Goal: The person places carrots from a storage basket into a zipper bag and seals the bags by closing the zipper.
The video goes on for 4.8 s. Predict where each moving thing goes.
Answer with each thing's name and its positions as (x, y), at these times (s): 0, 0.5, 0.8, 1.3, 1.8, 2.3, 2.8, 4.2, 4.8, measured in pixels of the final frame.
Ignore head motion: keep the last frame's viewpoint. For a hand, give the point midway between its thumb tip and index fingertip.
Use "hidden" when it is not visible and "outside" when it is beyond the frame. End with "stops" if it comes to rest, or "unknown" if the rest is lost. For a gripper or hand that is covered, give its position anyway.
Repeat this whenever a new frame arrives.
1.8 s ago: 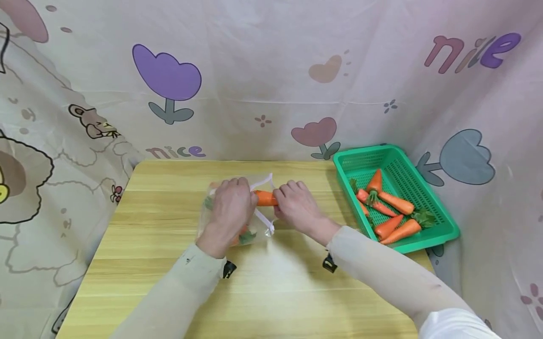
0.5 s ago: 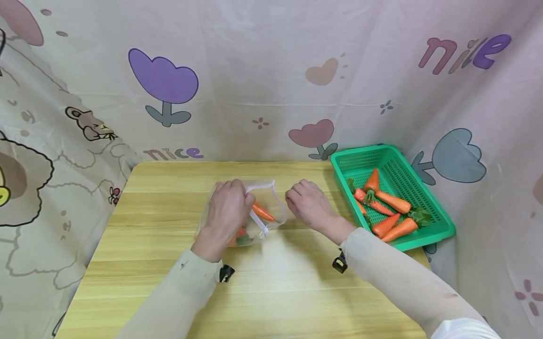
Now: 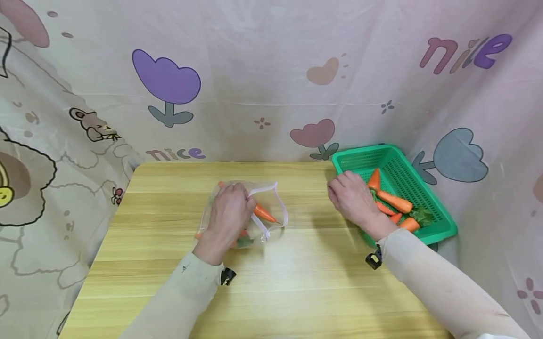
slender orange carrot: (395, 202) (395, 202) (395, 202) (395, 202) (390, 200) (393, 191) (393, 182) (284, 216) (254, 213)
right hand: (326, 187) (377, 181) (395, 187) (400, 202) (401, 208) (405, 199) (407, 189) (299, 204) (265, 210)

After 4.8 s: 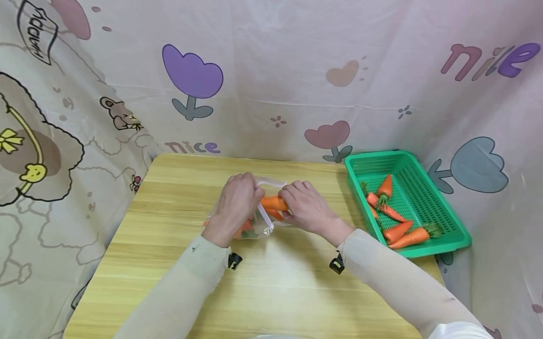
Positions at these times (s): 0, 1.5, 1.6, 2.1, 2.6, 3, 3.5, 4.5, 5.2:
left hand: (249, 191) (243, 183) (247, 187) (260, 194) (255, 195) (253, 196) (252, 196) stops
right hand: (277, 205) (286, 212) (285, 213) (286, 215) (312, 203) (364, 186) (390, 192) (390, 185) (386, 190)

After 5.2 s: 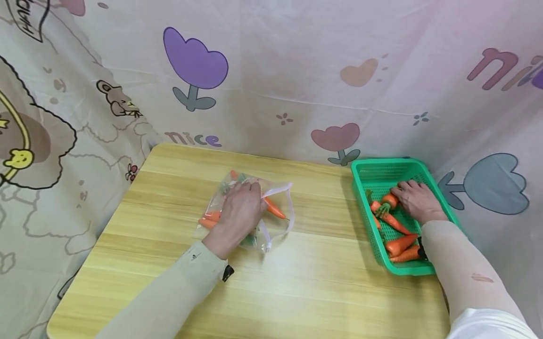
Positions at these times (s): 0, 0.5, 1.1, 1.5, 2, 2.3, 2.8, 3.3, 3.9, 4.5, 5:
thick carrot with leafy top: (392, 200) (388, 198) (398, 191) (397, 201) (393, 201) (392, 200) (395, 195) (396, 200) (400, 195) (355, 201) (292, 207)
left hand: (251, 203) (252, 203) (252, 203) (252, 202) (251, 203) (252, 202) (251, 200) (252, 200) (249, 198) (250, 195) (252, 192)
right hand: (393, 199) (388, 199) (405, 193) (411, 200) (401, 208) (399, 208) (402, 204) (405, 207) (405, 203) (367, 208) (299, 212)

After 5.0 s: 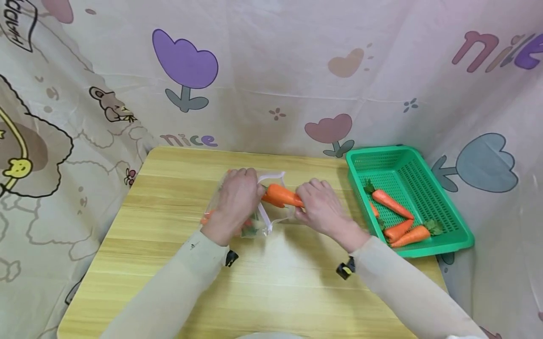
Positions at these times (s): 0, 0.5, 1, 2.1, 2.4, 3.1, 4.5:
clear zipper bag: (247, 204) (247, 206) (246, 201) (239, 201) (228, 203) stops
thick carrot with leafy top: (284, 197) (266, 194) (254, 198) stops
left hand: (248, 187) (248, 182) (235, 177) (233, 189) (230, 187) (233, 185) (236, 188)
right hand: (295, 204) (260, 194) (284, 203) (252, 195) (245, 200) (355, 188) (407, 202)

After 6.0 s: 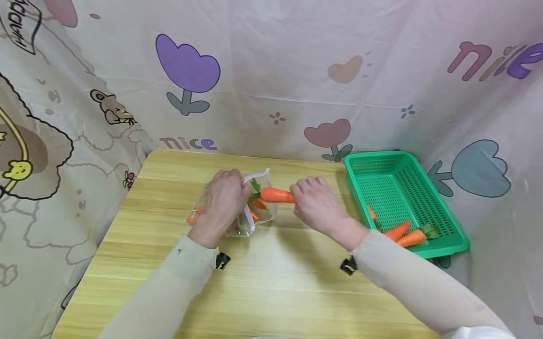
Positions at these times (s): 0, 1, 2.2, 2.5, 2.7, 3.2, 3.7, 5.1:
long reddish carrot with leafy top: (283, 196) (253, 202) (261, 200) stops
tapered orange carrot: (372, 214) (372, 214) (372, 214) (372, 214) (372, 214) (372, 214) (372, 214) (375, 197)
right hand: (294, 197) (249, 195) (275, 203) (307, 197) (342, 192) (390, 197) (373, 210) (380, 201)

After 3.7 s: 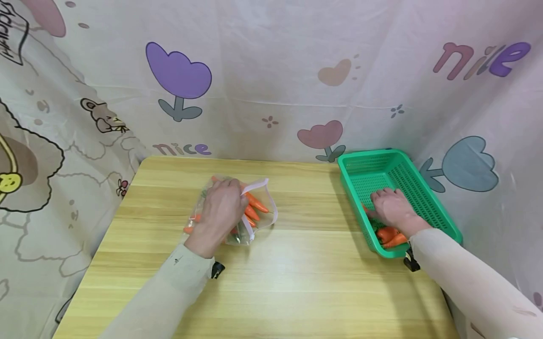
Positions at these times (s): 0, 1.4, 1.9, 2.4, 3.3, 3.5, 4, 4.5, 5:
tapered orange carrot: (370, 213) (370, 195) (374, 188) (384, 172) (297, 197) (274, 206) (251, 212) (248, 221) hidden
right hand: (368, 208) (375, 199) (382, 194) (395, 180) (313, 200) (288, 207) (241, 215) (232, 224) (257, 215)

